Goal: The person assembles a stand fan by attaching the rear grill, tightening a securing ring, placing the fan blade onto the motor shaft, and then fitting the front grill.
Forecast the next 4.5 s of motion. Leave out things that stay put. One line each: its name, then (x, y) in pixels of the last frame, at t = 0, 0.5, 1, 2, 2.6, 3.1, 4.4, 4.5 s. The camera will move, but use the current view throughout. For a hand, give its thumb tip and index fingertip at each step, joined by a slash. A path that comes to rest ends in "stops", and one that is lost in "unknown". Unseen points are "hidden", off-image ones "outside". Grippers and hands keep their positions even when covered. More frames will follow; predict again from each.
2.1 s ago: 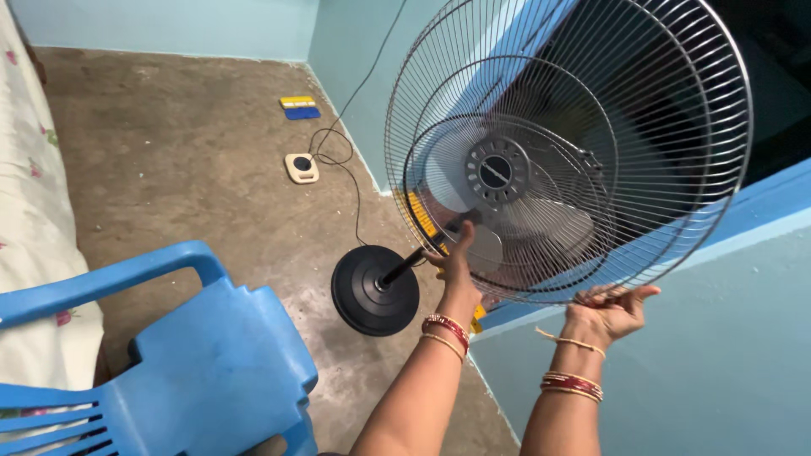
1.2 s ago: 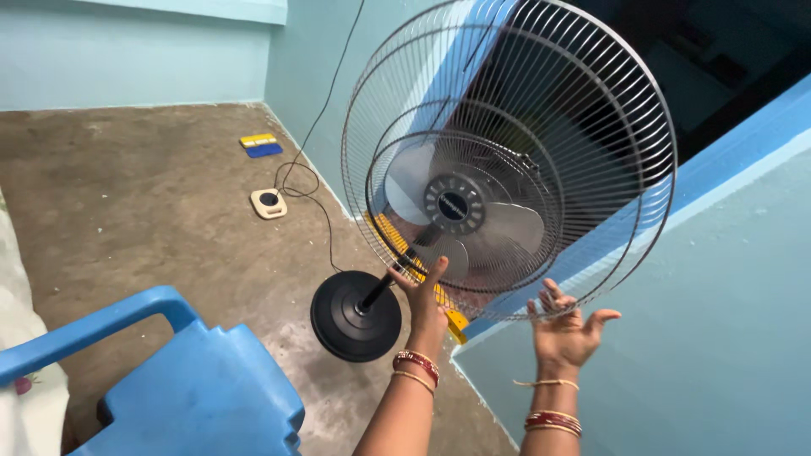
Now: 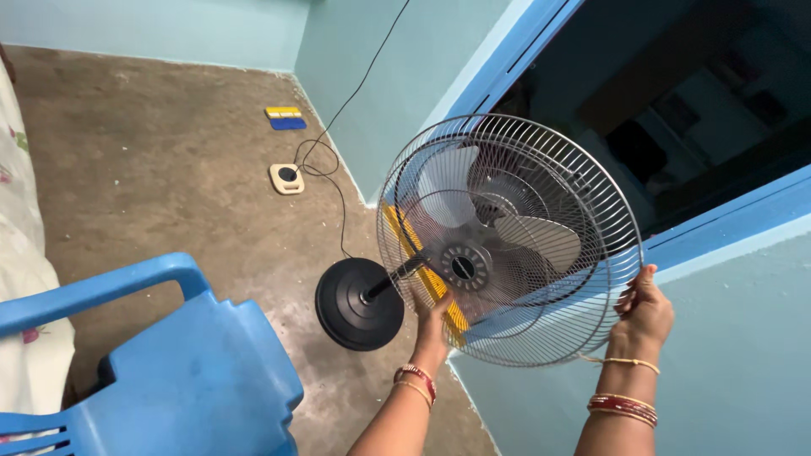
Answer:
left hand: (453, 296)/(412, 285) (486, 259)/(455, 252) (494, 262)/(450, 255) (488, 265)/(448, 254) (487, 264)/(446, 254) (487, 264)/(446, 253) (488, 253)/(454, 252) (486, 258)/(455, 257)
right hand: (655, 265)/(637, 282) (621, 275)/(607, 291) (624, 278)/(605, 291) (607, 272)/(594, 283) (605, 272)/(589, 285) (603, 270)/(591, 282) (559, 261)/(582, 256) (561, 263)/(578, 257)

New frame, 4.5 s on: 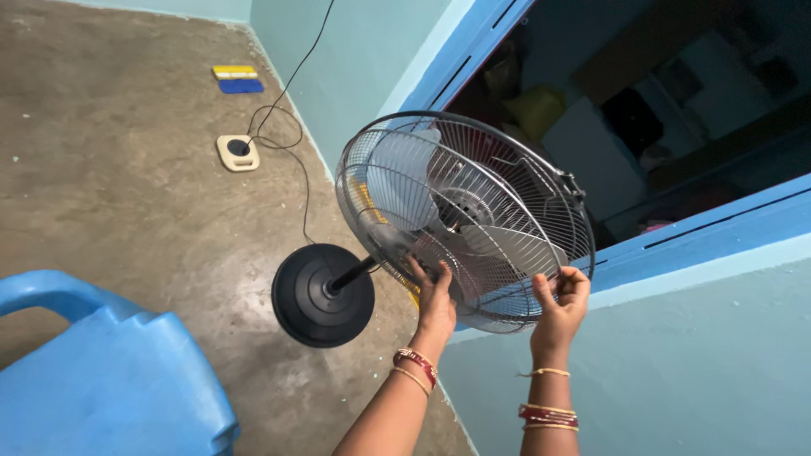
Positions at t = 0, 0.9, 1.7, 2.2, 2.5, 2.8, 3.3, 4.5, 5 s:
round wire front fan grill: (450, 238) (445, 247) (431, 254) (452, 253) (460, 255) (456, 261) (431, 260) (380, 321) (376, 315)
left hand: (448, 267)/(414, 260) (442, 275)/(404, 263) (436, 288)/(397, 269) (515, 276)/(405, 254) (528, 265)/(397, 253) (536, 260)/(396, 252) (503, 273)/(384, 260) (388, 341)/(340, 306) (393, 329)/(342, 312)
right hand: (537, 277)/(558, 269) (548, 290)/(563, 280) (520, 308)/(549, 294) (516, 295)/(542, 289) (516, 292)/(537, 285) (512, 292)/(533, 283) (489, 312)/(508, 292) (460, 313)/(477, 311) (454, 301)/(463, 296)

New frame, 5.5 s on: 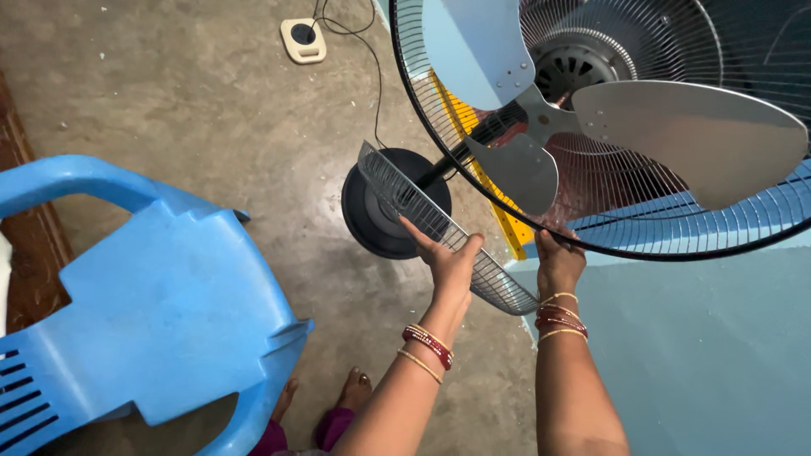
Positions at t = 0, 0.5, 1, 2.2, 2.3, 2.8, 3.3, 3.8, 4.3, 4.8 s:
round wire front fan grill: (437, 231) (434, 240) (403, 223) (361, 227) (359, 227) (380, 231) (425, 246) (448, 225) (450, 211) (601, 262)
left hand: (481, 237)/(400, 218) (473, 245)/(395, 227) (439, 231)/(368, 209) (325, 254)/(251, 218) (310, 255)/(235, 220) (263, 293)/(173, 209) (386, 288)/(266, 208) (605, 439)/(574, 337) (552, 366)/(609, 360) (565, 343)/(637, 315)
right hand: (546, 235)/(560, 228) (542, 235)/(554, 229) (493, 200)/(497, 194) (469, 270)/(483, 270) (471, 273)/(474, 268) (538, 296)/(498, 266) (547, 300)/(529, 263) (513, 295)/(498, 270) (510, 282)/(491, 257) (809, 368)/(750, 296)

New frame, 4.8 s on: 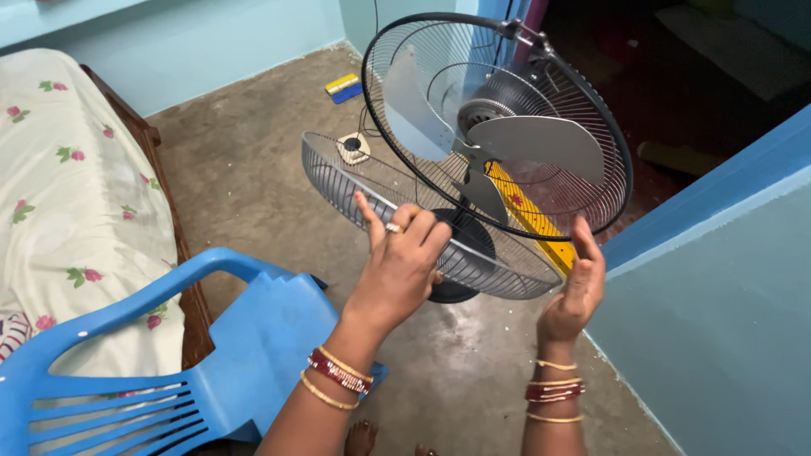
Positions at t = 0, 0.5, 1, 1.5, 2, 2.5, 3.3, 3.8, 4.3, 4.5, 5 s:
round wire front fan grill: (428, 222) (407, 199) (425, 196) (432, 189) (433, 195) (479, 169) (487, 164) (484, 163) (484, 158) stops
left hand: (436, 271)/(444, 241) (451, 237)/(458, 209) (464, 207)/(479, 185) (463, 220)/(478, 184) (455, 233)/(450, 158) (449, 198)/(423, 192) (522, 167)/(469, 176) (572, 146)/(469, 151) (559, 132)/(461, 158) (548, 129)/(462, 172) (524, 125)/(472, 169)
right hand: (601, 262)/(594, 231) (466, 265)/(482, 214) (483, 243)/(499, 222) (482, 237)/(499, 215) (485, 226)/(498, 204) (544, 179)/(558, 154) (566, 162)/(577, 137) (565, 140)/(568, 112) (563, 133)/(570, 102) (567, 129)/(573, 103) (558, 131)/(570, 102)

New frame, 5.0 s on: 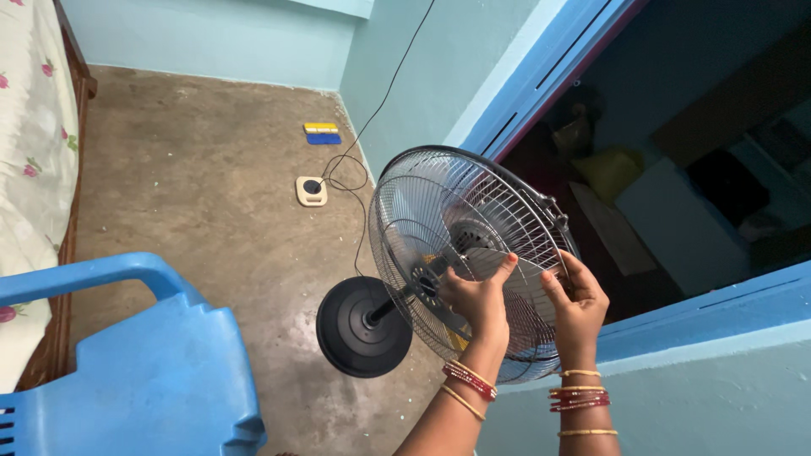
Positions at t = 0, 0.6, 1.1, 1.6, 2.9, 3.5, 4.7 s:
round wire front fan grill: (463, 266) (462, 267) (467, 267) (465, 264) (465, 276) (447, 284) (450, 302)
left hand: (515, 255)/(448, 269) (527, 263)/(449, 265) (527, 268)/(453, 268) (526, 270)/(453, 267) (524, 302)/(452, 284) (440, 281)/(404, 283) (547, 314)/(442, 277)
right hand: (543, 273)/(558, 252) (531, 277)/(558, 249) (526, 281)/(562, 251) (524, 281)/(562, 251) (511, 330)/(569, 297) (547, 354)/(569, 334) (549, 307)/(544, 288)

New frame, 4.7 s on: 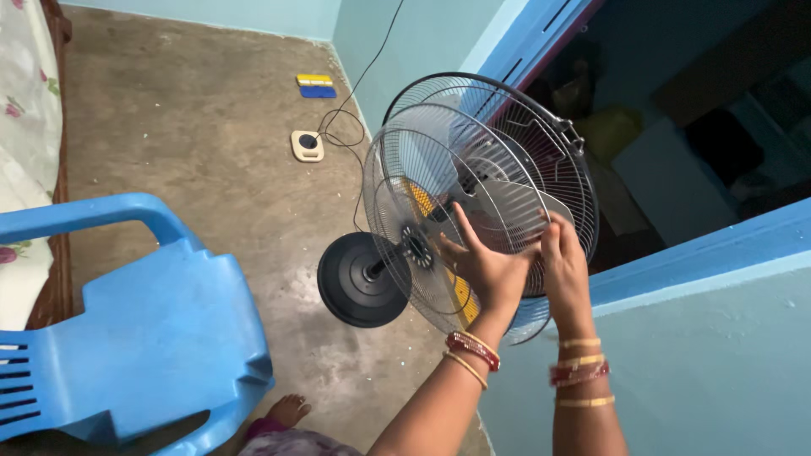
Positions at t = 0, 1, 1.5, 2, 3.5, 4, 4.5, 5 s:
round wire front fan grill: (454, 228) (455, 210) (451, 204) (462, 197) (463, 198) (462, 192) stops
left hand: (546, 236)/(447, 204) (533, 217)/(442, 218) (533, 206)/(444, 215) (538, 193)/(444, 206) (532, 189)/(451, 195) (531, 188)/(450, 193) (531, 186)/(452, 188) (526, 186)/(450, 186)
right hand: (548, 229)/(543, 214) (569, 180)/(557, 188) (558, 183)/(547, 188) (570, 194)/(559, 197) (516, 219)/(563, 175) (514, 217)/(568, 171) (514, 214)/(566, 172) (547, 206)/(574, 178)

